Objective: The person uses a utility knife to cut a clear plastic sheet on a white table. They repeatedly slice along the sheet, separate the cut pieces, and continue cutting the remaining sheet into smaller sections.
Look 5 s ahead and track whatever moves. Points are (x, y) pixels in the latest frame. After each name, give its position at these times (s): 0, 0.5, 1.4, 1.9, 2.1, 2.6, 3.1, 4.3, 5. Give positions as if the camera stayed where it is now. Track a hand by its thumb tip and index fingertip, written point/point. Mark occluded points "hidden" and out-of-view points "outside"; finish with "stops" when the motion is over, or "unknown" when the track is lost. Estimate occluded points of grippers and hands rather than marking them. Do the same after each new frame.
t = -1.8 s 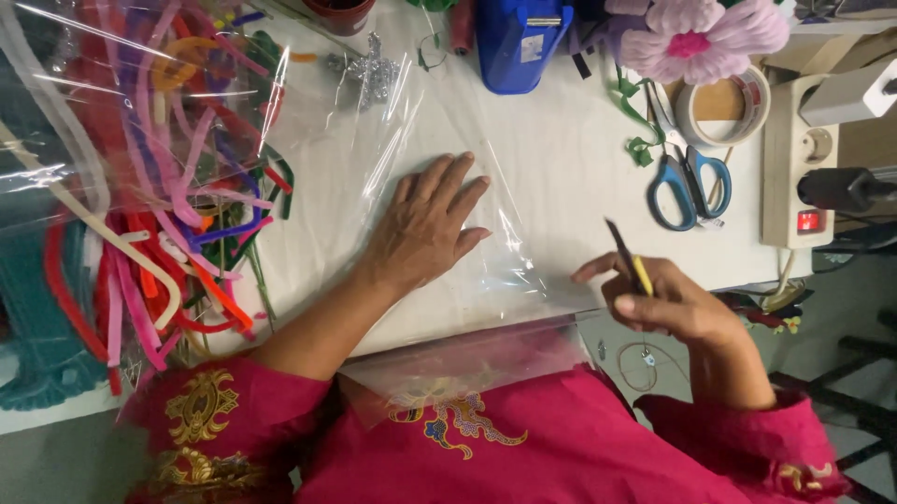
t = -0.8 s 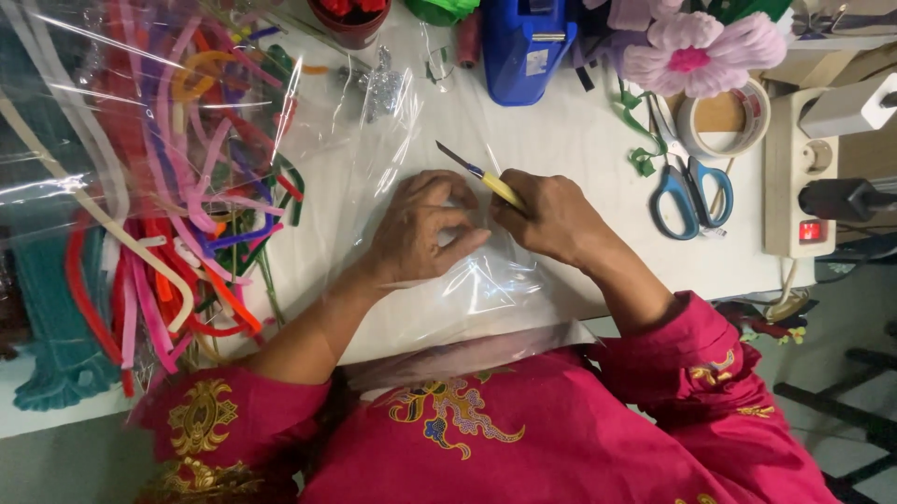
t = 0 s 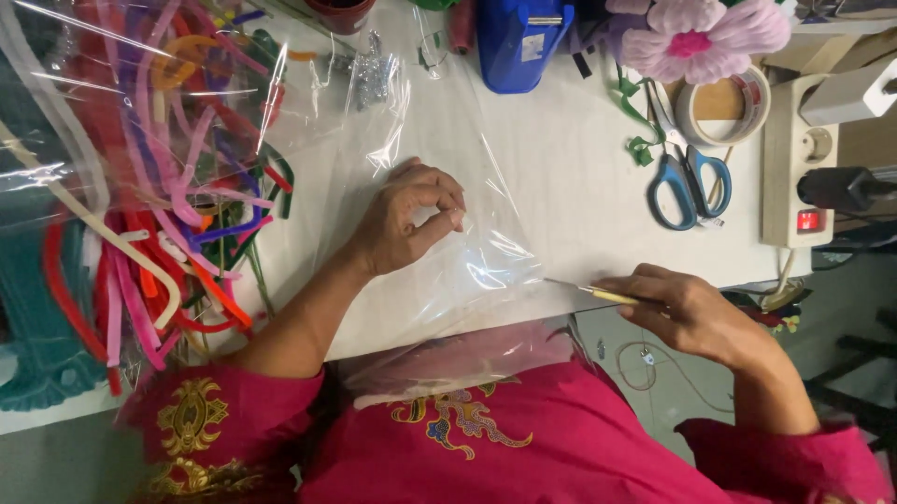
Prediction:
yellow utility knife: (614, 295) (601, 304) (579, 274) (576, 267) (576, 265) (569, 263) (564, 259) (525, 159) (524, 153)
left hand: (459, 215)/(454, 232) (458, 213)/(451, 232) (462, 214)/(458, 232) (476, 226)/(485, 193) (491, 234)/(486, 179) (490, 238)/(493, 172) (488, 238)/(492, 172) (484, 237)/(484, 163) (479, 183)/(474, 106)
right hand: (625, 311)/(595, 280) (614, 314)/(585, 291) (590, 297)/(585, 268) (589, 284)/(582, 262) (589, 282)/(575, 255) (584, 280)/(570, 253) (588, 278)/(567, 250) (547, 177)/(530, 148) (540, 168)/(525, 142)

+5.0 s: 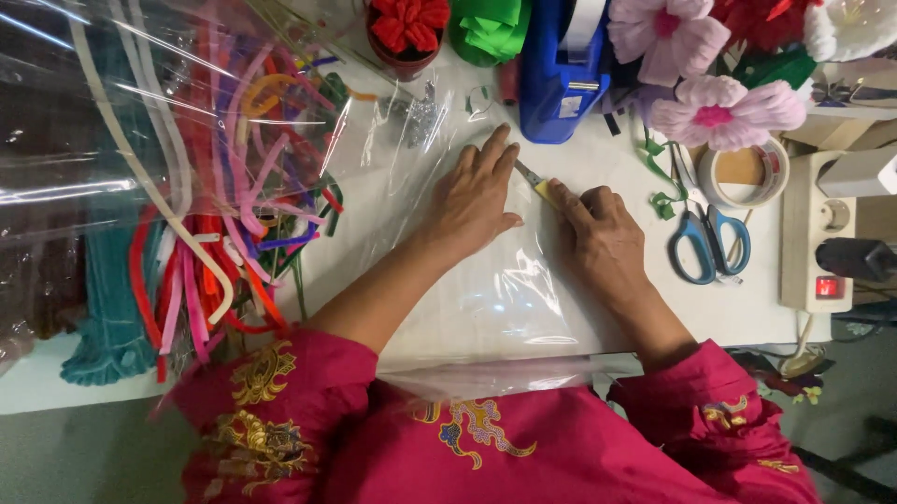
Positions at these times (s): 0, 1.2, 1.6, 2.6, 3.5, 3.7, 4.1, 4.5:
yellow utility knife: (555, 197) (546, 168) (563, 200) (621, 207) stops
left hand: (510, 221)/(512, 151) (513, 222)/(507, 136) (513, 221)/(506, 137) (516, 222)/(506, 138) (520, 220)/(510, 138) (518, 219)/(510, 138) (519, 247)/(513, 164) (517, 253)/(512, 170)
right hand: (568, 212)/(556, 187) (564, 186)/(551, 157) (594, 250)/(592, 223) (641, 272)/(630, 246) (563, 300)/(563, 290) (565, 314)/(556, 314) (562, 346)/(559, 359) (568, 338)/(569, 340)

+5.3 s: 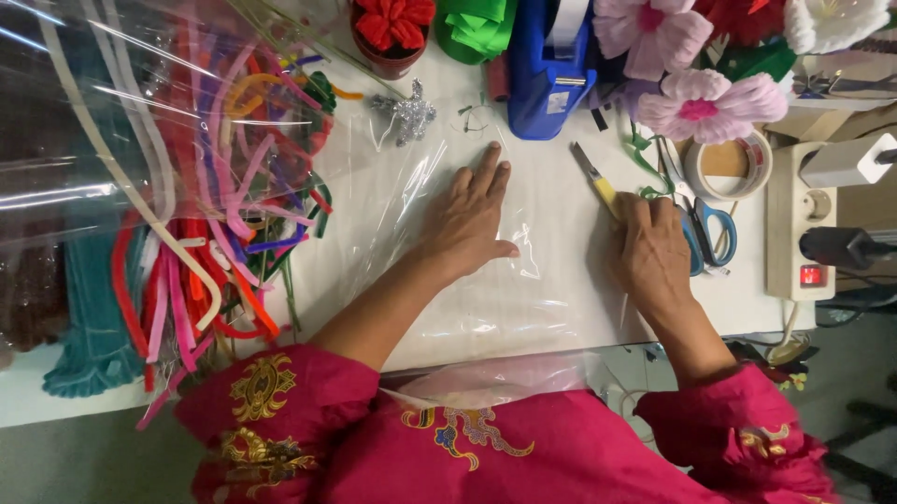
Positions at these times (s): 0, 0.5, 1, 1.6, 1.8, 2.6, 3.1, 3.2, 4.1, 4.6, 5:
yellow utility knife: (610, 200) (599, 223) (573, 225) (553, 202) (545, 193) (538, 193) (524, 174) (521, 170) (511, 148) stops
left hand: (510, 251)/(503, 168) (511, 247)/(503, 168) (512, 249)/(504, 167) (510, 257)/(502, 164) (511, 259)/(503, 166) (509, 257)/(503, 163) (507, 262)/(500, 166) (511, 261)/(503, 168) (506, 257)/(503, 168) (502, 258)/(503, 169) (526, 267)/(503, 165)
right hand: (624, 226)/(627, 198) (619, 252)/(611, 218) (595, 245)/(583, 219) (577, 221)/(567, 197) (572, 211)/(562, 189) (562, 213)/(554, 186) (550, 199)/(543, 168) (548, 196)/(541, 165) (527, 182)/(533, 147) (510, 168)/(534, 152) (506, 168)/(526, 149)

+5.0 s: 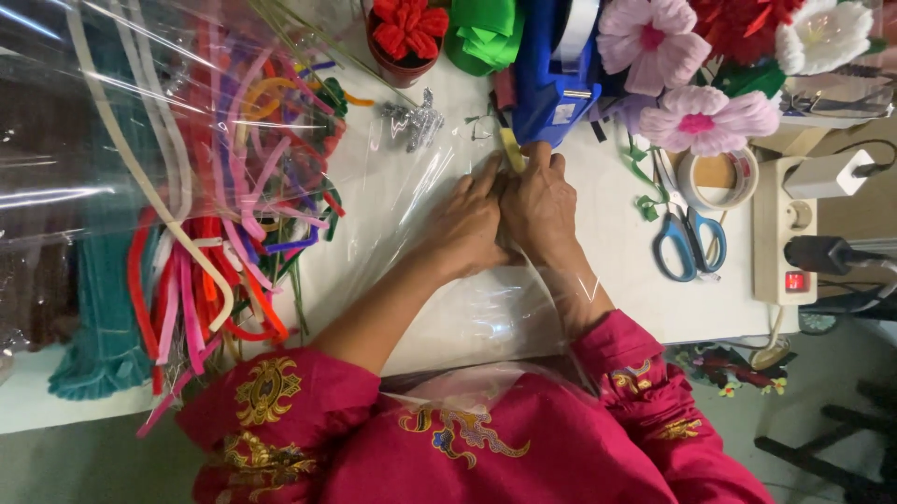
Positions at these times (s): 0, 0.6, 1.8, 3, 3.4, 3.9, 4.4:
yellow utility knife: (514, 151) (552, 207) (602, 170) stops
clear plastic sheet: (474, 280) (468, 277) (479, 275) (581, 188) (558, 136) (554, 110) (529, 226)
left hand: (532, 269)/(510, 171) (506, 255)/(499, 171) (473, 199)/(494, 168) (473, 159)/(365, 72) (436, 146)/(439, 115) (430, 149)/(406, 133) (385, 153)/(411, 143)
right hand: (509, 175)/(528, 157) (564, 236)/(564, 204) (516, 217)/(522, 205) (668, 200)/(666, 192) (684, 122)/(694, 111) (661, 179)/(641, 136) (716, 198)/(693, 169)

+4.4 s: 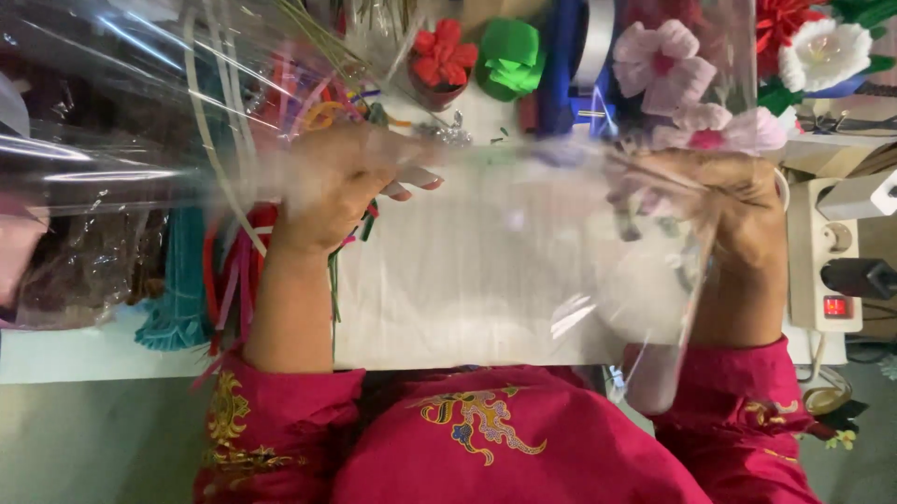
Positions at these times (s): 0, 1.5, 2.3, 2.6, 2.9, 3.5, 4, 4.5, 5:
clear plastic sheet: (533, 224) (545, 200) (491, 262) (495, 270) (489, 271) (475, 274) (486, 268) (423, 272) (433, 267)
left hand: (409, 156)/(432, 150) (387, 116)/(462, 124) (425, 254)/(403, 233) (432, 253)/(446, 243) (430, 256)/(421, 239) (425, 258)/(426, 239) (418, 260)/(434, 238) (340, 282)/(356, 255) (355, 273)/(371, 254)
right hand: (711, 204)/(686, 176) (681, 213)/(684, 191) (592, 293)/(577, 259) (604, 312)/(589, 281) (580, 321)/(562, 296) (561, 333)/(535, 307) (577, 360)/(564, 297) (490, 186)/(493, 146) (584, 336)/(608, 288)

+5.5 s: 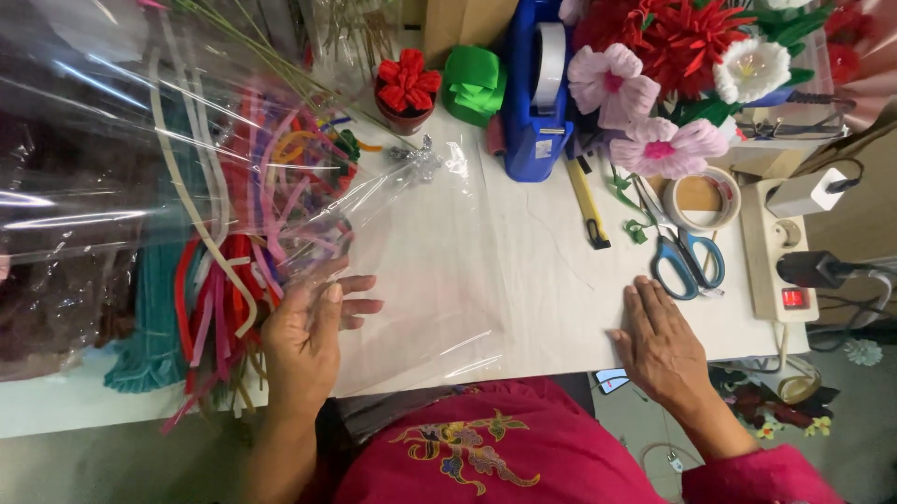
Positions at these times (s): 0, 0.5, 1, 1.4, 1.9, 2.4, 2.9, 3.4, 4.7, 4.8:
clear plastic sheet: (413, 280) (413, 279) (428, 273) (462, 263) (469, 267) (492, 169) (483, 196) (464, 247) (439, 272) (438, 271)
left hand: (336, 291)/(347, 264) (334, 291)/(346, 264) (346, 281)/(360, 251) (392, 253)/(389, 220) (357, 211)/(367, 170) (402, 206)/(404, 149) (406, 200)/(409, 192) (400, 233)/(404, 211) (386, 259)/(363, 225) (429, 262)/(415, 225)
right hand: (611, 331)/(630, 287) (511, 272)/(533, 228) (554, 158)/(495, 148) (527, 238)/(524, 239) (539, 248)/(535, 250) (566, 176)/(570, 179) (536, 202)/(556, 187) (528, 238)/(530, 238) (454, 286)/(466, 233) (455, 287)/(465, 234)

